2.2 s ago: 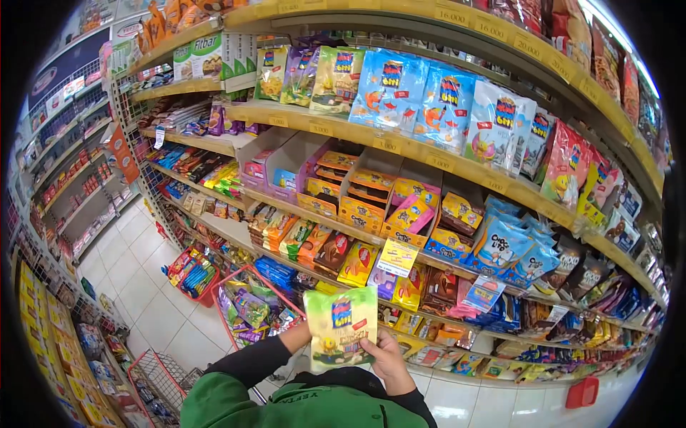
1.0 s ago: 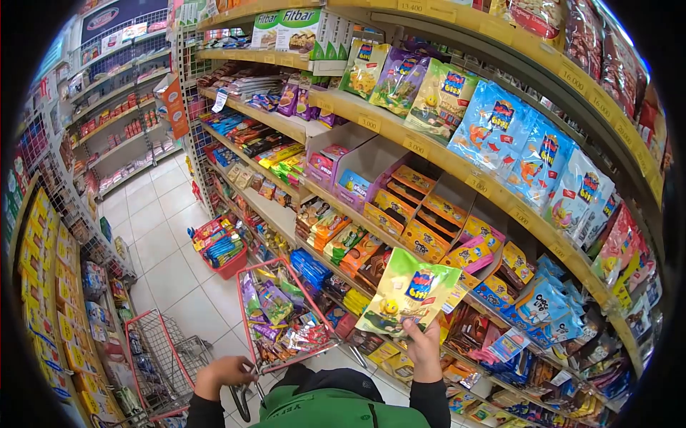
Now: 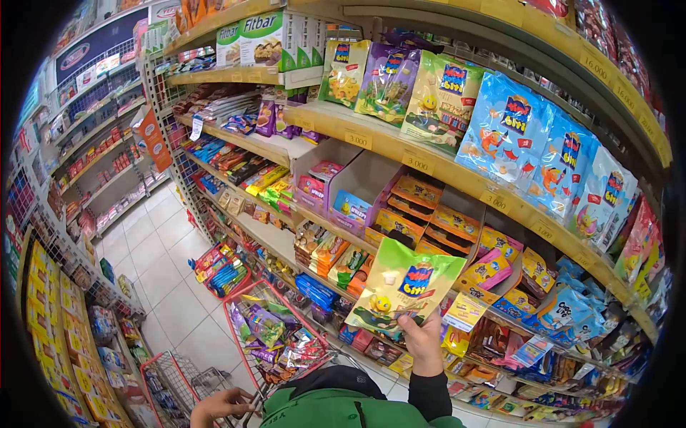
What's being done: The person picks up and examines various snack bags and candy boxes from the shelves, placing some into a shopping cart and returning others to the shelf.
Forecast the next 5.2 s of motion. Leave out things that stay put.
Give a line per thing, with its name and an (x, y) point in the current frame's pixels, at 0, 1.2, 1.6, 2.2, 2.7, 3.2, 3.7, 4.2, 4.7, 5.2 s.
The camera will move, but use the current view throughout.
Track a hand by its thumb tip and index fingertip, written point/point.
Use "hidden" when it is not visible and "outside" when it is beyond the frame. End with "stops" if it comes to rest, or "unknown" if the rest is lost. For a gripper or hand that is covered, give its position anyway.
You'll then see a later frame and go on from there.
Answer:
green and cream Tini Wini Biti snack bag: (406, 290) (393, 66) (439, 96) (437, 102) (424, 82) (455, 111) (448, 105) (451, 106) (444, 122) (444, 122)
red-rimmed wire shopping cart with snacks: (274, 337) (275, 304) stops
left hand: (251, 408)/(249, 402) (382, 75)/(382, 64) (430, 87)/(426, 76) (416, 78)/(406, 71) (391, 56)/(386, 53) (436, 81)/(426, 72) (441, 117)/(409, 70) (439, 137)/(413, 72) (301, 166)/(292, 142) (217, 248)/(211, 239)
right hand: (402, 317)/(407, 299) (413, 317)/(423, 311) (434, 339)/(444, 334) (442, 338)/(450, 333) (445, 341)/(451, 337) (446, 346)/(453, 341) (443, 344)/(450, 340) (431, 336)/(437, 333) (427, 337)/(434, 333) (421, 321)/(427, 315)

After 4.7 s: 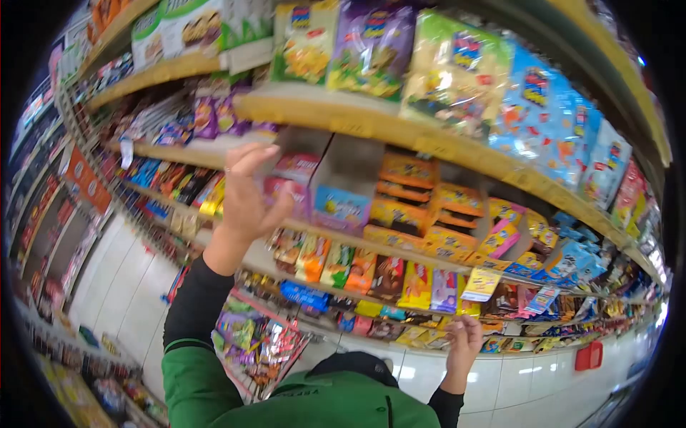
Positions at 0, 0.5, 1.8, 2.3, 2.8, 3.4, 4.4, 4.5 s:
purple Tini Wini Biti snack bag: hidden (232, 325) (232, 326) (228, 308) (224, 272) (287, 286) (322, 288) (323, 287)
left hand: (285, 179)/(270, 149) (191, 291)/(181, 282) (243, 342)/(245, 342) (218, 325)/(222, 314) (210, 314)/(221, 293) (270, 335)/(285, 327) (292, 283)/(308, 279) (293, 281)/(310, 277)
right hand: (460, 324)/(464, 318) (449, 310)/(451, 301) (454, 322)/(457, 317) (433, 316)/(435, 311) (357, 311)/(356, 303) (298, 295)/(291, 289) (359, 318)/(359, 315) (360, 318)/(361, 316)

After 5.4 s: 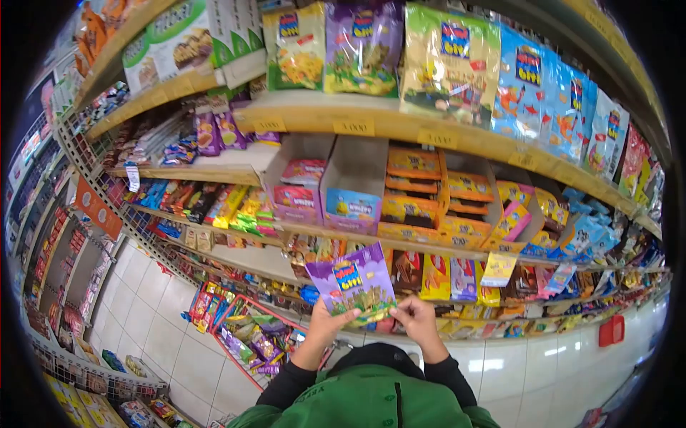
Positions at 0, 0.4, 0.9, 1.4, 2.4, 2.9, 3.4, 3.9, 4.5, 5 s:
purple Tini Wini Biti snack bag: (353, 285) (354, 291) (240, 65) (348, 51) (364, 52) (364, 51) (365, 52) (364, 48) (400, 80) hidden
left hand: (358, 310)/(349, 291) (357, 311)/(349, 296) (247, 100)/(232, 70) (346, 56)/(328, 40) (364, 79)/(309, 38) (369, 70)/(307, 40) (371, 86)/(314, 41) (357, 59)/(303, 14) (187, 255)/(173, 249) (265, 365)/(261, 365)
right hand: (391, 310)/(396, 311) (384, 316)/(387, 312) (422, 308)/(423, 302) (454, 318)/(454, 313) (448, 317)/(450, 314) (446, 318)/(447, 314) (445, 319)/(446, 316) (447, 325)/(449, 320) (457, 329)/(458, 326) (443, 320)/(445, 317)

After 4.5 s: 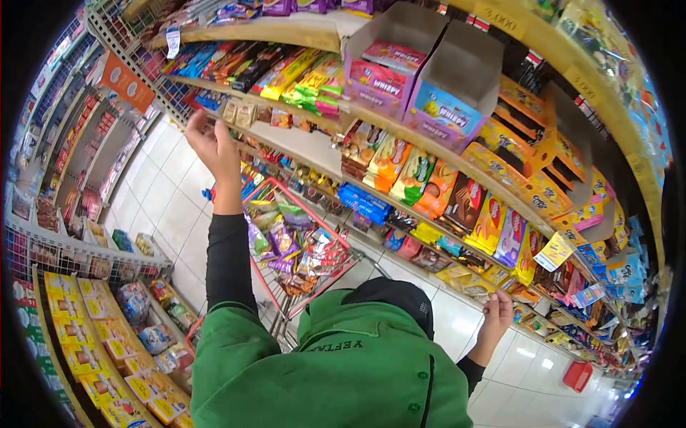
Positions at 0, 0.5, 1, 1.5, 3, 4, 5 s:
purple Tini Wini Biti snack bag: hidden (292, 212) (292, 212) (272, 207) (423, 245) (456, 280) hidden
left hand: (219, 120)/(202, 113) (277, 261)/(273, 260) (287, 238)/(286, 234) (299, 219)/(300, 215) (347, 260)/(381, 230) (439, 290)/(449, 269) unknown
right hand: (495, 296)/(496, 292) (487, 280)/(488, 276) (478, 268)/(480, 264) (485, 282)/(487, 280) (452, 251)/(447, 230) (467, 265)/(482, 230) (551, 322)/(554, 316)

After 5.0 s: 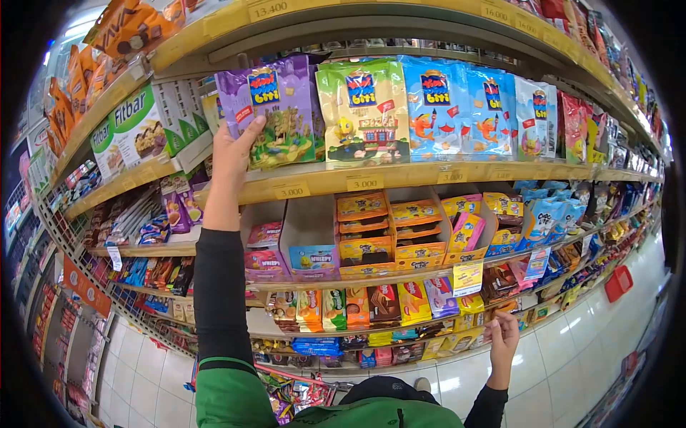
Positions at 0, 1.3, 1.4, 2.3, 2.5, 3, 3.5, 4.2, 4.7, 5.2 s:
purple Tini Wini Biti snack bag: (268, 113) (284, 121) (283, 122) (288, 130) stops
purple Tini Wini Biti snack bag: (243, 405) (243, 405) (243, 405) (243, 405) (243, 405) (243, 405) (243, 405) (240, 403) (219, 372) (307, 321)
left hand: (262, 118)/(256, 111) (265, 136)/(252, 120) (263, 132)/(253, 122) (207, 197)/(180, 181) (204, 279)/(192, 266) (210, 402)/(201, 404) (267, 409)/(261, 405) (267, 407)/(267, 410) (219, 383)/(221, 383) (227, 369)/(268, 354)
right hand: (495, 321)/(497, 315) (485, 324)/(488, 318) (485, 323)/(488, 318) (485, 319)/(487, 313) (485, 319)/(486, 313) (450, 310)/(452, 301) (433, 313)/(434, 304) (443, 321)/(446, 314) (416, 322)/(416, 314) (338, 356)/(330, 333)

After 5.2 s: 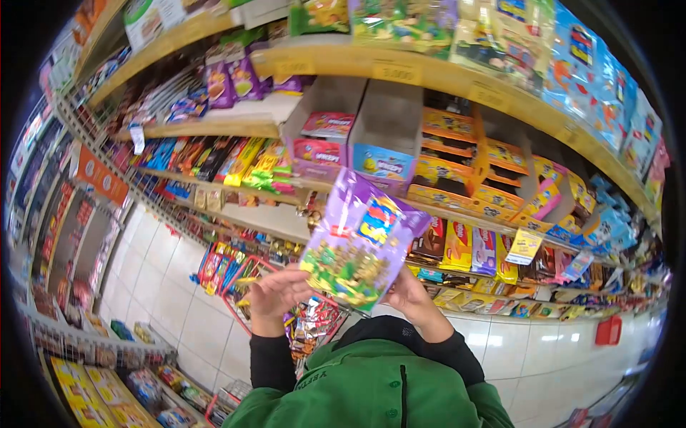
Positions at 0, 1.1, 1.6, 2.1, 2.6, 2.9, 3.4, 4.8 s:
purple Tini Wini Biti snack bag: (361, 241) (395, 267) outside outside outside stops
left hand: (246, 283)/(301, 271) (363, 280)/(374, 264) (319, 38)/outside (397, 1)/outside (388, 21)/outside (385, 23)/outside (392, 21)/outside (389, 10)/outside
right hand: (389, 294)/(384, 261) (429, 278)/(428, 257) (472, 283)/(470, 269) (508, 299)/(511, 290) (507, 296)/(509, 288) (507, 297)/(508, 290) stops

